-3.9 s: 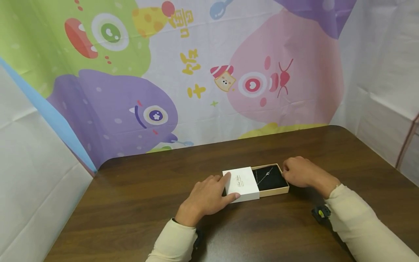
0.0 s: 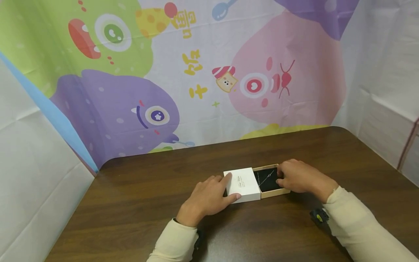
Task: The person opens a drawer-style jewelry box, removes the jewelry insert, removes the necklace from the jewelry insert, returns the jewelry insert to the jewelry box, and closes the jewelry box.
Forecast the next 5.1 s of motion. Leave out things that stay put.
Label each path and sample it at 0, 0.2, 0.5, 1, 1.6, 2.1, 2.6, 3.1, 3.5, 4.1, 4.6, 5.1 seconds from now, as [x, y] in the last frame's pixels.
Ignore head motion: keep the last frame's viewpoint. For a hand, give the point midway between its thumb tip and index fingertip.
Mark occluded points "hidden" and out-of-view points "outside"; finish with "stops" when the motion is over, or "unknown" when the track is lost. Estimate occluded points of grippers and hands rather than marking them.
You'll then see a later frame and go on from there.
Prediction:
black jewelry insert: [270, 179] [270, 179] [270, 179] [270, 179] [270, 178] [269, 174] [269, 173] [268, 169] [267, 167] [266, 164] [264, 162] [263, 159]
silver necklace: [266, 178] [266, 178] [266, 178] [266, 178] [266, 178] [264, 172] [263, 169] [263, 166] [261, 165] [260, 163] [258, 161] [257, 159]
right hand: [273, 178] [273, 179] [273, 179] [274, 178] [274, 175] [273, 171] [273, 168] [273, 165] [271, 164] [270, 161] [268, 160] [267, 157]

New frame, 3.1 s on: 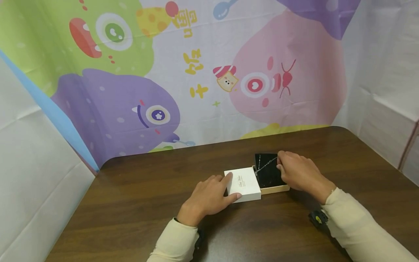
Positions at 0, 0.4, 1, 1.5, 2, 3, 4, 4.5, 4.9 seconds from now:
black jewelry insert: [269, 169] [268, 167] [267, 164] [264, 162] [263, 159] [260, 157] [255, 159] [252, 160] [250, 161]
silver necklace: [263, 165] [262, 165] [261, 163] [259, 161] [257, 158] [255, 157] [248, 161] [246, 162] [244, 162]
right hand: [273, 164] [272, 164] [271, 161] [269, 160] [268, 157] [266, 156] [260, 159] [258, 161] [257, 161]

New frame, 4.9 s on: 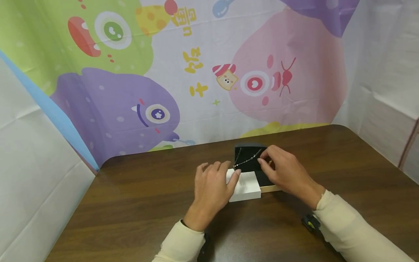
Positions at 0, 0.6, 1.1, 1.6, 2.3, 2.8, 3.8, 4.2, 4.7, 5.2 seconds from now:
black jewelry insert: [250, 159] [247, 162] [247, 162] [246, 163] [245, 166] [244, 168] [243, 171] [242, 173] stops
left hand: [231, 165] [231, 170] [230, 173] [234, 174] [239, 168] [237, 164] [234, 163] [234, 162] [232, 161] [231, 161]
right hand: [256, 160] [254, 162] [254, 163] [254, 163] [251, 165] [252, 166] [250, 169] stops

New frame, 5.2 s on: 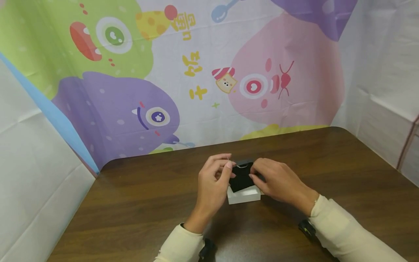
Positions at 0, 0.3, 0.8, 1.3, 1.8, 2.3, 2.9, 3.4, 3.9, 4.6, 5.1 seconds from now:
silver necklace: [238, 166] [237, 164] [236, 162] [235, 160] [234, 158] [232, 156] [220, 157] [211, 160] [206, 166] [197, 170] [196, 180]
left hand: [230, 163] [230, 162] [229, 160] [227, 158] [227, 155] [224, 152] [215, 149] [207, 148] [200, 147] [188, 148] [186, 150]

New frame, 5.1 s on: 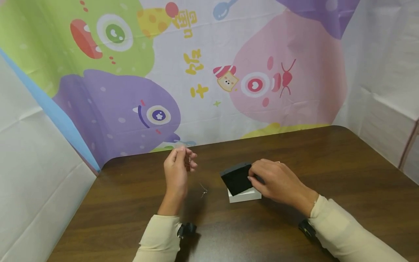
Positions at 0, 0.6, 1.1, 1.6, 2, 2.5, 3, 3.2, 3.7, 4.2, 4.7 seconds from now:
silver necklace: [196, 178] [199, 184] [197, 185] [195, 186] [191, 185] [188, 186] stops
left hand: [187, 149] [186, 153] [184, 155] [181, 156] [180, 160] [181, 164] [180, 167] [177, 168] [175, 170] [170, 172] [170, 174]

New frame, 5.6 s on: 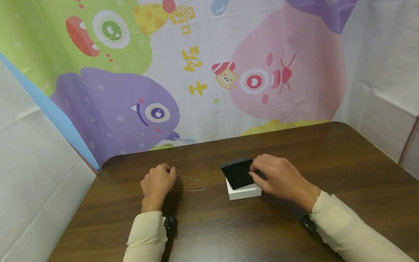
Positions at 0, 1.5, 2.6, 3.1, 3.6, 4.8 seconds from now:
black jewelry insert: [238, 173] [242, 167] [245, 165] [248, 163] [250, 163] [258, 160]
left hand: [173, 166] [201, 169] [214, 173] [218, 173] [220, 178] [226, 181]
right hand: [248, 171] [251, 166] [255, 163] [257, 162] [259, 161] [266, 157]

